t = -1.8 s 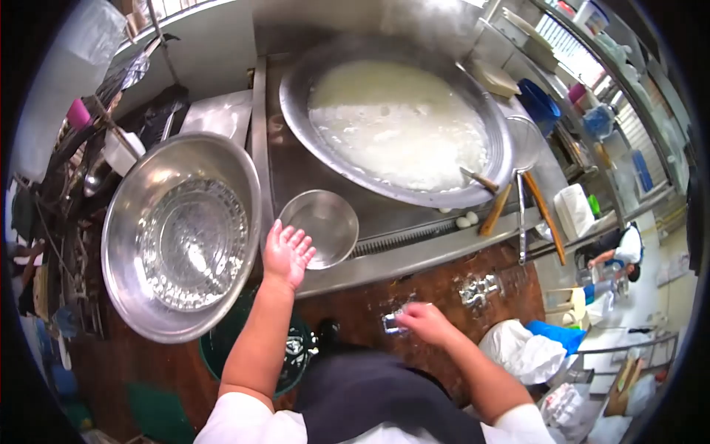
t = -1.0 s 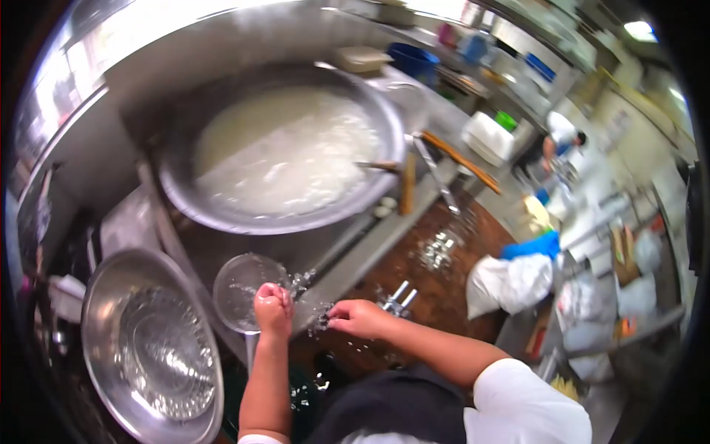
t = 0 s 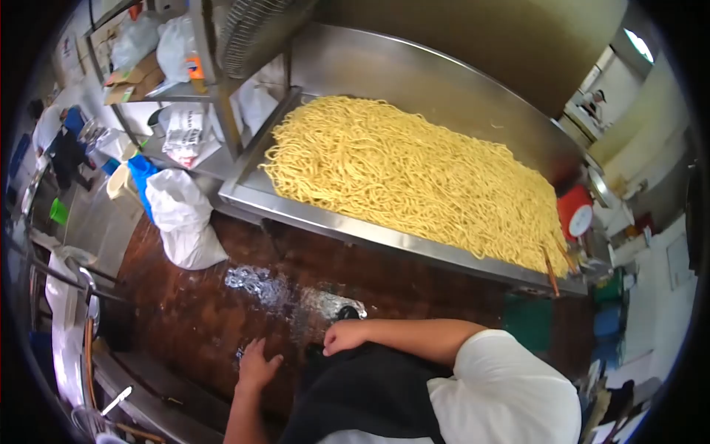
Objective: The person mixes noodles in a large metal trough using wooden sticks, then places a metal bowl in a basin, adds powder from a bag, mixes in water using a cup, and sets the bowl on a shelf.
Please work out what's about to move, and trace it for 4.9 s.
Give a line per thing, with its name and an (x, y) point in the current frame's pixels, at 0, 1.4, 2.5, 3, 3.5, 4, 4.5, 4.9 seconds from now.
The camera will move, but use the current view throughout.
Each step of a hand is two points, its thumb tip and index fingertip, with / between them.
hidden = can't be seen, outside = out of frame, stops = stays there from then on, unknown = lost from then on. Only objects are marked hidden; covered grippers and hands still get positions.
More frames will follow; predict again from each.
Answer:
left hand: (279, 355)/(262, 339) (471, 299)/(460, 287) (498, 277)/(496, 275) stops
right hand: (333, 347)/(331, 343) (568, 258)/(570, 254) (545, 282)/(545, 281) stops

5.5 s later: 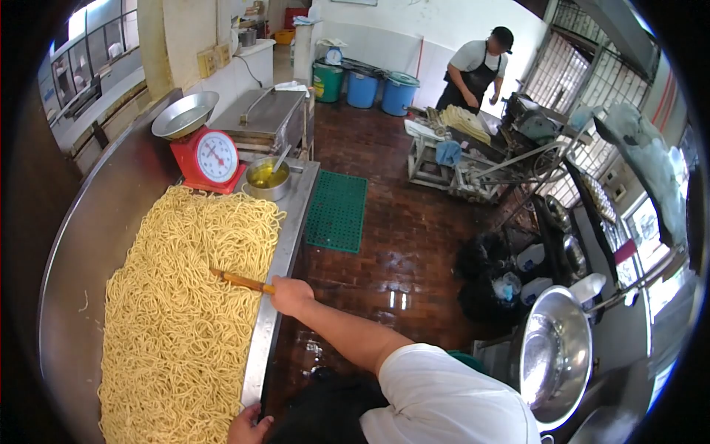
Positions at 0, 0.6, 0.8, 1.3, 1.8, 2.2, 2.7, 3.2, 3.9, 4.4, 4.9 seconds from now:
yellowish bamboo stick: (250, 283) (250, 283) (248, 282) (248, 283) (248, 282) (250, 283) (248, 280) (248, 280) (233, 352) (275, 256) (117, 388)
reddish-brown wooden stick: (247, 283) (247, 283) (246, 283) (246, 283) (246, 282) (247, 283) (248, 284) (250, 285) (236, 365) (220, 408) hidden
left hand: (268, 418)/(260, 403) (268, 419)/(262, 405) (269, 421)/(261, 408) (270, 420)/(263, 407) (268, 420)/(266, 408) (272, 420)/(259, 406) (279, 433)/(262, 424) (294, 434)/(276, 426) (249, 381)/(264, 374) outside unknown
right hand: (276, 292)/(279, 285) (276, 292)/(278, 286) (275, 292)/(278, 286) (277, 293)/(278, 286) (276, 293)/(278, 287) (276, 293)/(278, 285) (271, 294)/(275, 282) (271, 295)/(276, 283) (255, 371)/(251, 377) (352, 255)/(345, 250) (155, 355)/(130, 330)

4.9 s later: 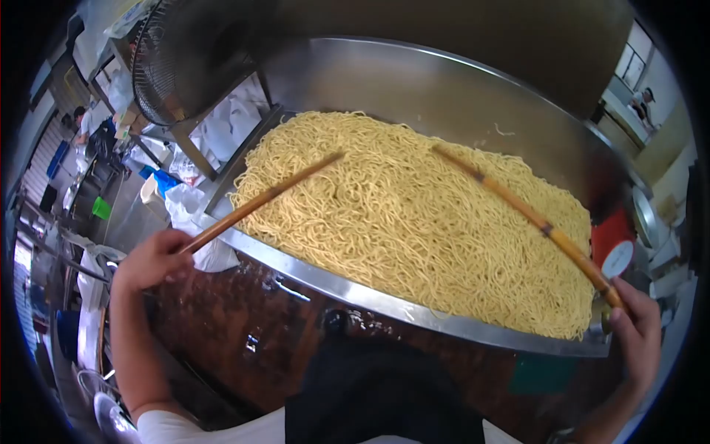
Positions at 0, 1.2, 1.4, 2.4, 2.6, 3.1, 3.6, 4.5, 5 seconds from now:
yellowish bamboo stick: (532, 216) (362, 152) (404, 180) (501, 254) (476, 255) (537, 223) (610, 295) (603, 274) (589, 303)
reddish-brown wooden stick: (261, 201) (256, 174) (200, 212) (295, 204) (293, 216) (361, 176) (387, 172) (546, 263) (487, 285)
left hand: (193, 258)/(196, 250) (228, 187)/(225, 189) (159, 230)/(162, 235) (238, 204)/(238, 206) (244, 220)/(246, 218) (305, 176)/(304, 174) (317, 208)/(315, 201) (529, 261)/(518, 256) (461, 302)/(450, 294)
right hand: (615, 314)/(620, 283) (397, 171)/(396, 164) (466, 189)/(464, 181) (568, 306)/(567, 298) (513, 293)/(515, 285) (552, 246)/(553, 249) (626, 319)/(625, 316) (607, 296)/(606, 289) (607, 331)/(604, 327)

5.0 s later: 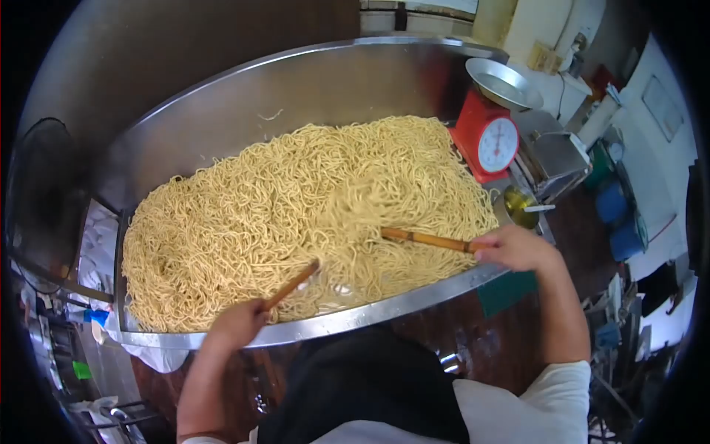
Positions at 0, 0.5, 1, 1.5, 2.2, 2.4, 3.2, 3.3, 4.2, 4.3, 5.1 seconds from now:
yellowish bamboo stick: (433, 240) (413, 245) (362, 288) stops
reddish-brown wooden stick: (290, 286) (221, 294) hidden hidden hidden hidden hidden hidden hidden hidden (234, 341)
left hand: (260, 320)/(255, 314) (193, 325)/(194, 321) (345, 262)/(352, 238) (481, 433)/(495, 423) outside outside outside outside outside outside (570, 430)/(565, 431)
right hand: (493, 255)/(490, 248) (464, 260)/(460, 258) (471, 372)/(478, 368) outside outside outside outside outside outside outside outside

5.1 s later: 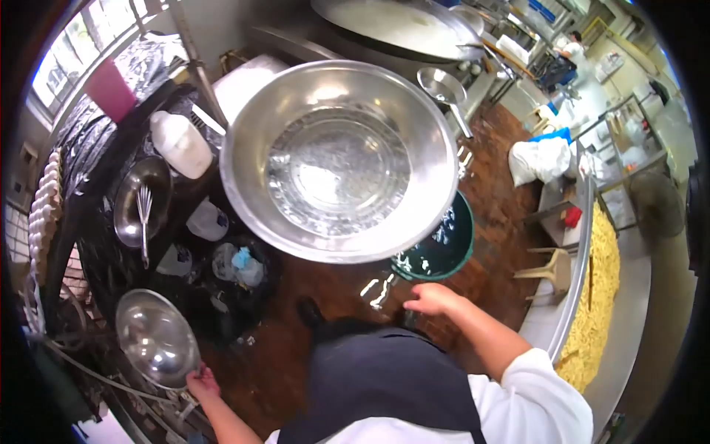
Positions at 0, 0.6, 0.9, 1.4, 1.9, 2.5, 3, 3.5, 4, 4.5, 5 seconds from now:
steel mixing bowl: (156, 339) (456, 275) (466, 217) (461, 257) (509, 250) (513, 251) (509, 255) (558, 207) (378, 165) (354, 173) (352, 172)
left hand: (191, 368)/(191, 360) (420, 313)/(406, 314) (394, 342)/(375, 345) (468, 292)/(455, 267) (502, 258)/(503, 233) (521, 248)/(525, 220) (508, 272)/(508, 272) (470, 302)/(453, 287) (398, 308)/(378, 290) (303, 231)/(293, 196) unknown
right hand: (405, 306)/(412, 297) (477, 279)/(474, 280) (480, 233)/(482, 219) (478, 278)/(474, 278) (513, 282)/(507, 279) (519, 285)/(514, 285) (512, 289)/(511, 289) (529, 234)/(514, 237) (414, 191)/(410, 195) (396, 182)/(404, 177) (424, 161)/(426, 152)

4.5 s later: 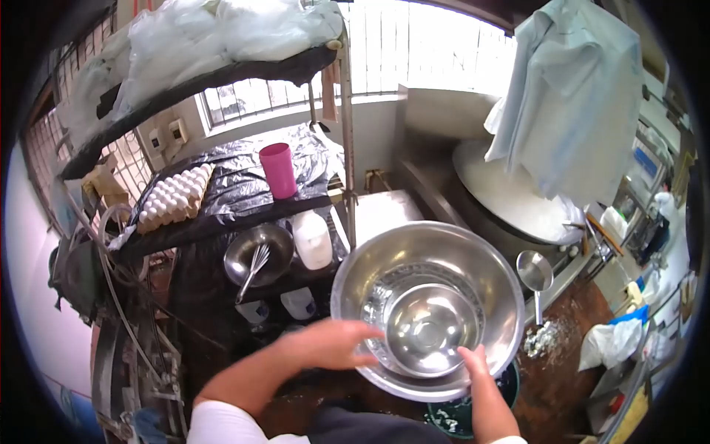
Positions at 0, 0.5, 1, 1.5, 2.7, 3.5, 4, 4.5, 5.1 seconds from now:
steel mixing bowl: (430, 330) (430, 329) (429, 328) (429, 329) (430, 327) (429, 327) (427, 325) (472, 317) (472, 317)
white plastic bag of powder: (261, 31) (261, 31) (261, 31) (261, 31) (271, 31) (263, 22) outside (398, 328) (449, 355)
left hand: (373, 357)/(378, 333) outside (261, 19)/(261, 13) (270, 21)/(259, 23) (238, 21)/(238, 22) outside outside (394, 278)/(395, 270) (432, 341)/(438, 334)
right hand: (460, 348)/(470, 346) (487, 339)/(493, 332) (472, 333)/(476, 329) (459, 336)/(461, 334) (445, 339)/(448, 336) (454, 342)/(458, 338) (457, 327)/(459, 323) (469, 320)/(421, 316) (488, 336)/(466, 333)

